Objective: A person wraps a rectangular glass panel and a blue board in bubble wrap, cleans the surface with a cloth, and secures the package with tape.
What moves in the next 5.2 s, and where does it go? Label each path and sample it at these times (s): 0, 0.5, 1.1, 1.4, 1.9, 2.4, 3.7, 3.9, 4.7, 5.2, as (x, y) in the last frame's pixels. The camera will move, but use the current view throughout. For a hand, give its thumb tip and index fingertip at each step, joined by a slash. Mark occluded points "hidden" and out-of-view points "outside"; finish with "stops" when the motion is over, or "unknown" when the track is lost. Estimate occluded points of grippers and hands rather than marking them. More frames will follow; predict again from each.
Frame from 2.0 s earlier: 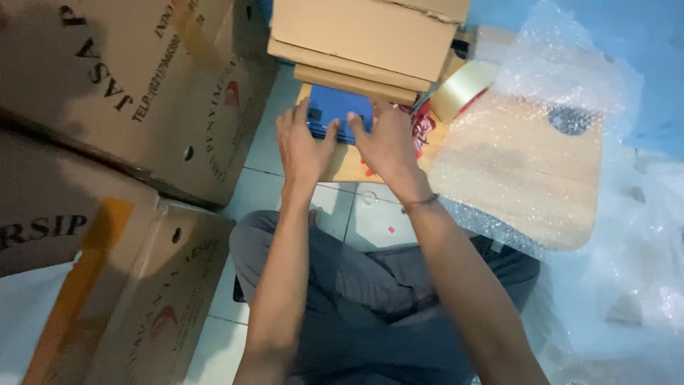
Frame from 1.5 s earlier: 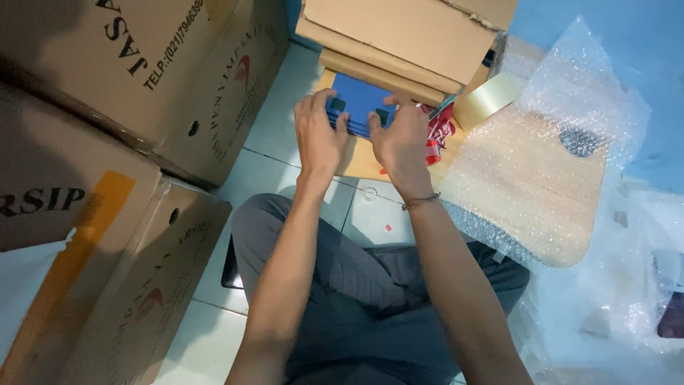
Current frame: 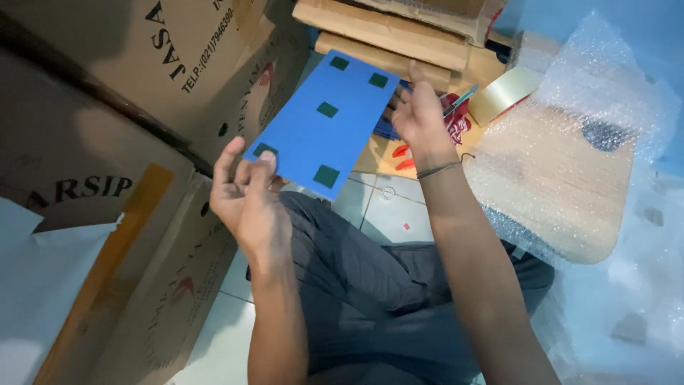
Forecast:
blue-backed rectangular mirror panel: (324, 120) (344, 131) (513, 177) (574, 199) (567, 201) (557, 205) (558, 203) (561, 203) (560, 206) (574, 201)
left hand: (263, 157)/(241, 141) (266, 182)/(252, 160) (429, 184)/(425, 163) (508, 179)/(505, 157) (507, 179)/(511, 163) (512, 179)/(515, 167) (509, 216)/(518, 172) (508, 215)/(521, 177) (507, 218)/(516, 181) (536, 193)/(545, 173)
right hand: (415, 65)/(399, 68) (420, 59)/(407, 76) (614, 178)/(595, 197) (648, 233)/(641, 233) (629, 233)/(629, 233) (612, 233)/(613, 235) (596, 245)/(614, 233) (603, 244)/(616, 233) (579, 263)/(617, 240) (580, 273)/(614, 239)

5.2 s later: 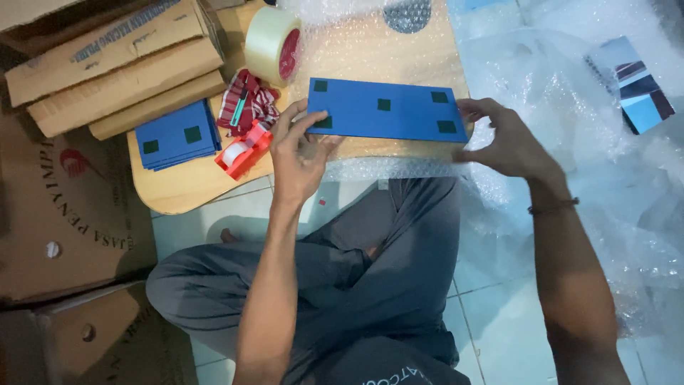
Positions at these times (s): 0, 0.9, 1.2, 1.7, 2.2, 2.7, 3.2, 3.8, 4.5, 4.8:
blue-backed rectangular mirror panel: (386, 108) (398, 119) (393, 103) (390, 93) (386, 85) (387, 101) (384, 103) (385, 101) (388, 95) (385, 104)
left hand: (337, 134)/(327, 112) (330, 99)/(324, 92) (348, 105)/(315, 71) (351, 101)/(327, 61) (340, 97)/(326, 60) (336, 107)/(325, 78) (334, 105)/(322, 73) (331, 102)/(321, 69) (329, 93)/(317, 62) (328, 96)/(319, 74)
right hand: (448, 161)/(459, 104) (472, 91)/(474, 132) (466, 81)/(464, 110) (447, 91)/(454, 92) (448, 76)/(461, 102) (446, 88)/(458, 88) (442, 91)/(453, 85) (447, 84)/(455, 93) (450, 73)/(455, 89) (447, 83)/(456, 92)

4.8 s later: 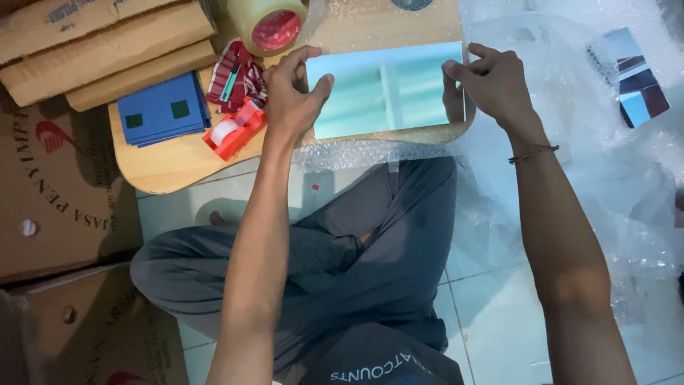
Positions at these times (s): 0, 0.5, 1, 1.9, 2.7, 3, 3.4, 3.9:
blue-backed rectangular mirror panel: (386, 90) (381, 97) (380, 102) (387, 111) stops
red and white checked cloth: (236, 78) (236, 78) (236, 78) (236, 78) (236, 78) (236, 78) (236, 78) (254, 72)
red tape dispenser: (235, 128) (235, 128) (235, 128) (235, 128) (235, 128) (233, 145) (222, 159) (222, 159)
left hand: (328, 78)/(319, 54) (330, 87)/(318, 66) (328, 89)/(329, 73) (368, 115)/(360, 80) (225, 175)/(175, 152) (224, 176)/(190, 148) (144, 159)/(157, 170) (253, 91)/(243, 90)
right hand: (451, 70)/(459, 81) (444, 81)/(458, 81) (422, 99)/(438, 70) (389, 133)/(408, 74) (270, 192)/(263, 186) (227, 179)/(217, 179) (260, 202)/(252, 198) (247, 145)/(244, 134)

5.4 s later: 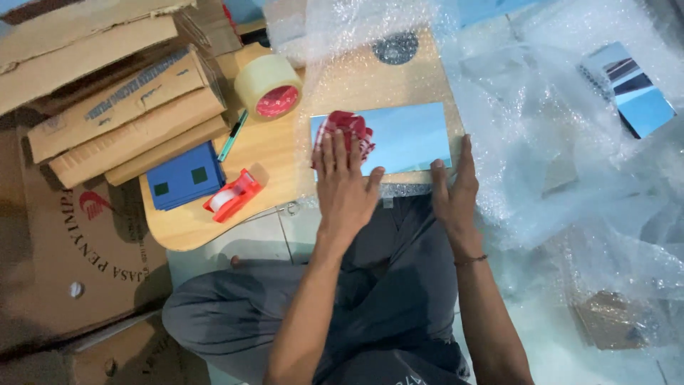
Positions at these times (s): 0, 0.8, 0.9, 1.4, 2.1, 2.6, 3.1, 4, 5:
red and white checked cloth: (344, 136) (348, 123) (342, 125) (374, 122) (423, 130) (348, 126) (398, 124) (336, 129) (421, 118)
left hand: (384, 165)/(355, 137) (374, 161)/(353, 127) (363, 158)/(343, 128) (424, 158)/(384, 125) (426, 153)/(428, 133) (352, 145)/(350, 138) (400, 144)/(405, 140) (338, 146)/(340, 141) (416, 142)/(421, 128)
right hand: (435, 163)/(467, 136) (441, 163)/(461, 132) (442, 164)/(463, 134) (446, 165)/(468, 134) (439, 158)/(465, 153) (449, 166)/(439, 173) (444, 167)/(431, 178) stops

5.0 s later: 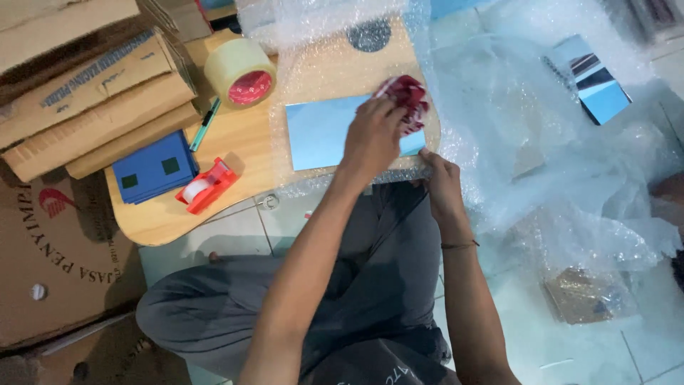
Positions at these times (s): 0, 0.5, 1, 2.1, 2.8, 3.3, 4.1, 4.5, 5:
red and white checked cloth: (403, 103) (309, 98) (379, 97) (368, 139) (325, 133) (411, 123) (317, 125) (391, 118) (399, 110)
left hand: (399, 126)/(404, 111) (316, 120)/(315, 106) (384, 118)/(393, 110) (368, 158)/(375, 159) (329, 159)/(335, 156) (422, 149)/(422, 145) (324, 147)/(327, 145) (395, 145)/(403, 138) (398, 124)/(401, 135)

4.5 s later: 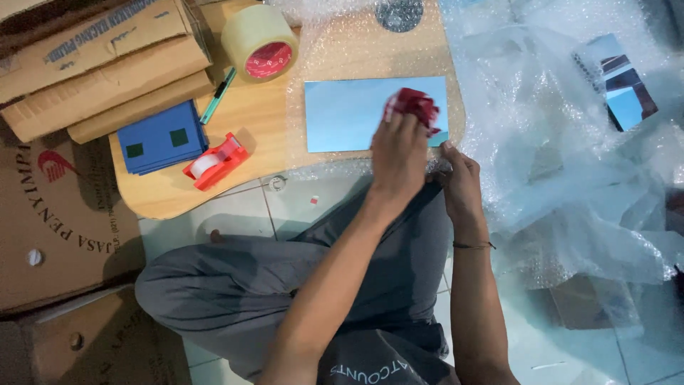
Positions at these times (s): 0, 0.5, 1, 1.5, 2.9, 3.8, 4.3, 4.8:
red and white checked cloth: (413, 110) (422, 102) (438, 107) (440, 89) (343, 86) (430, 110) (335, 113) (436, 117)
left hand: (414, 139)/(423, 132) (420, 117)/(422, 128) (449, 121)/(440, 130) (437, 114)/(438, 112) (352, 105)/(356, 106) (423, 126)/(427, 131) (337, 131)/(339, 133) (436, 124)/(437, 136)

